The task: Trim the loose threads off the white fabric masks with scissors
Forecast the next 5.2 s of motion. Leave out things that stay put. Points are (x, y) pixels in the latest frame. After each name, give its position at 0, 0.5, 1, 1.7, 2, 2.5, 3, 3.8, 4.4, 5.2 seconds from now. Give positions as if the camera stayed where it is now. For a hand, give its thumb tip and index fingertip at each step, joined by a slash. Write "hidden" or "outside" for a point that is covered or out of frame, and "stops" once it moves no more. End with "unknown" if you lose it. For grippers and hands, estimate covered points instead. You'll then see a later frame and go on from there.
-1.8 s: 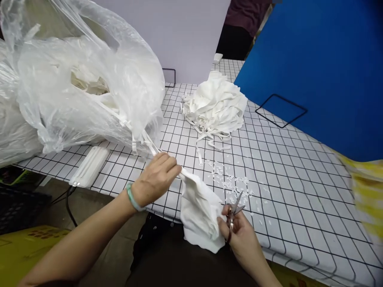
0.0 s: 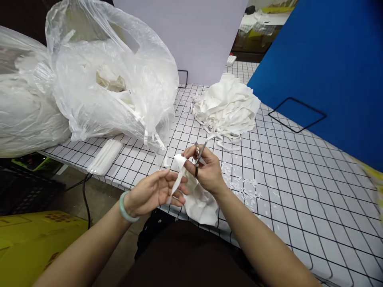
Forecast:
metal scissors with copper handles: (198, 155) (219, 164) (214, 165) (226, 199) (229, 201) (229, 200) (229, 201) (271, 214) (257, 198) (205, 160)
white fabric mask: (197, 198) (203, 195) (204, 198) (208, 196) (212, 195) (209, 194) (210, 191) (212, 182) (199, 194) (201, 204)
left hand: (172, 169)/(184, 180) (202, 184)/(204, 189) (202, 181)/(203, 193) (213, 183)/(220, 193) (217, 187)/(223, 197) (218, 191)/(224, 201) (220, 191)/(228, 202) (258, 193)/(256, 202) (167, 176)/(173, 178) (198, 174)/(202, 185)
right hand: (182, 161)/(188, 159) (202, 166)/(209, 162) (196, 177)/(197, 177) (213, 212)/(229, 212) (216, 213)/(238, 217) (215, 211)/(240, 219) (217, 211)/(240, 220) (255, 213)/(255, 219) (224, 196)/(232, 197) (186, 172)/(191, 169)

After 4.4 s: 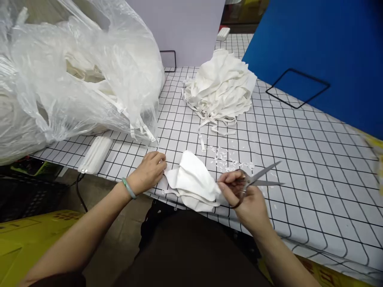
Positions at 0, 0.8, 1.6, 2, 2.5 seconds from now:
metal scissors with copper handles: (250, 182) (195, 148) (214, 185) (212, 184) (220, 186)
white fabric mask: (193, 183) (191, 194) (198, 191) (199, 190) (203, 182)
left hand: (160, 169)/(166, 170) (183, 164)/(190, 175) (197, 172)/(204, 181) (199, 174)/(206, 182) (211, 176)/(219, 185)
right hand: (217, 183)/(226, 184) (174, 163)/(182, 159) (200, 198)/(222, 200) (199, 196)/(223, 200) (209, 195)/(234, 205)

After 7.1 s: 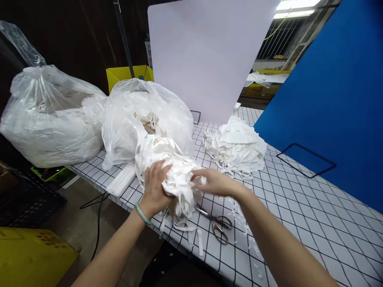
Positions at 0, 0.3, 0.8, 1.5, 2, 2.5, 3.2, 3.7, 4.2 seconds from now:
white fabric mask: hidden hidden hidden hidden hidden hidden hidden (214, 170) (186, 180)
tangled bunch of white masks: (171, 175) (172, 185) (174, 182) (168, 163) (168, 161) (174, 168) (181, 186) stops
open clear plastic bag of masks: (147, 120) (147, 120) (145, 120) (151, 111) stops
left hand: (174, 185)/(171, 164) (159, 162)/(146, 138) (170, 192)/(163, 167) (167, 170)/(167, 159) (181, 185)/(192, 172) (175, 178)/(177, 177) (169, 149)/(171, 147) (199, 169)/(205, 171) unknown
right hand: (190, 182)/(186, 178) (154, 147)/(157, 142) (175, 149)/(183, 141) (190, 167)/(193, 156) (200, 161)/(202, 160) (189, 230)/(188, 233) (209, 211)/(204, 204) (225, 153)/(221, 148) (213, 178)/(208, 173)

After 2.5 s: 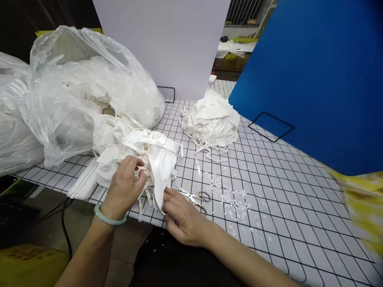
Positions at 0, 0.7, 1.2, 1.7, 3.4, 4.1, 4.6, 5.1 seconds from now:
metal scissors with copper handles: (194, 199) (194, 199) (194, 199) (194, 199) (262, 204) (216, 191) (197, 170) (236, 195)
white fabric mask: hidden hidden (183, 154) (156, 170) (197, 168) (210, 229) (210, 227) (202, 224)
tangled bunch of white masks: (139, 159) (148, 175) (141, 162) stops
left hand: (144, 169)/(148, 168) (131, 137)/(133, 134) (168, 155)/(175, 156) unknown
right hand: (166, 220)/(164, 224) (185, 194)/(180, 189) (192, 133)/(187, 126) (185, 161)/(180, 157) (248, 207)/(252, 212) (205, 206)/(212, 203) (189, 191)/(189, 183) (228, 197)/(234, 198)

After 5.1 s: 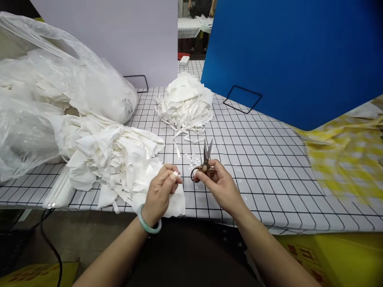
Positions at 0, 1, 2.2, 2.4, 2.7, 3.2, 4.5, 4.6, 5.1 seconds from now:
metal scissors with copper handles: (205, 167) (201, 177) (170, 162) (188, 171) (195, 190) (197, 189) (233, 194) (235, 190) (188, 194)
white fabric mask: (172, 199) (174, 195) (175, 202) (175, 198) (178, 201) (177, 197) (177, 183) (178, 182) (167, 175)
left hand: (172, 171)/(179, 181) (176, 173)/(176, 188) (166, 177)/(175, 190) (166, 172)/(174, 185) (178, 180)/(185, 195) (182, 184)/(186, 202) (220, 183)/(220, 196) (219, 181)/(218, 195) (142, 105)/(143, 136)
right hand: (196, 171)/(204, 171) (205, 193)/(197, 177) (162, 179)/(167, 164) (176, 190)/(188, 171) (190, 210)/(200, 190) (189, 207)/(202, 191) (212, 203)/(227, 199) (214, 201)/(230, 194) (175, 188)/(186, 158)

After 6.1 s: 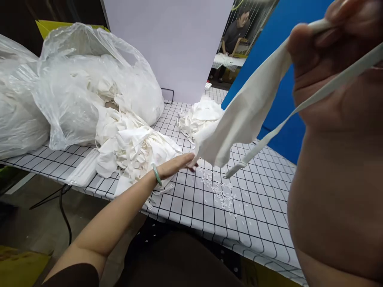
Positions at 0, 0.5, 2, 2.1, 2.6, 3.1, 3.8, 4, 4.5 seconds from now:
metal scissors with copper handles: (242, 135) (306, 70) (216, 186) (213, 191) (211, 190) (222, 201) (228, 206) stops
white fabric mask: (242, 116) (207, 147) (191, 200) (192, 200) (199, 194) (202, 197) (194, 183) stops
left hand: (196, 154)/(199, 165) (176, 199)/(185, 189) (208, 183)/(208, 196) (210, 181)/(210, 193) (209, 173)/(215, 184) (206, 174)/(213, 188) (218, 192)/(221, 202) (218, 194)/(218, 208) (220, 197)/(225, 207)
right hand: outside/(353, 13) (272, 85)/(251, 90) (209, 198)/(199, 182) (212, 205)/(199, 181) (199, 191)/(208, 187) (210, 207)/(221, 196) (214, 216)/(229, 205) (215, 217)/(230, 207) (214, 215)/(233, 210)

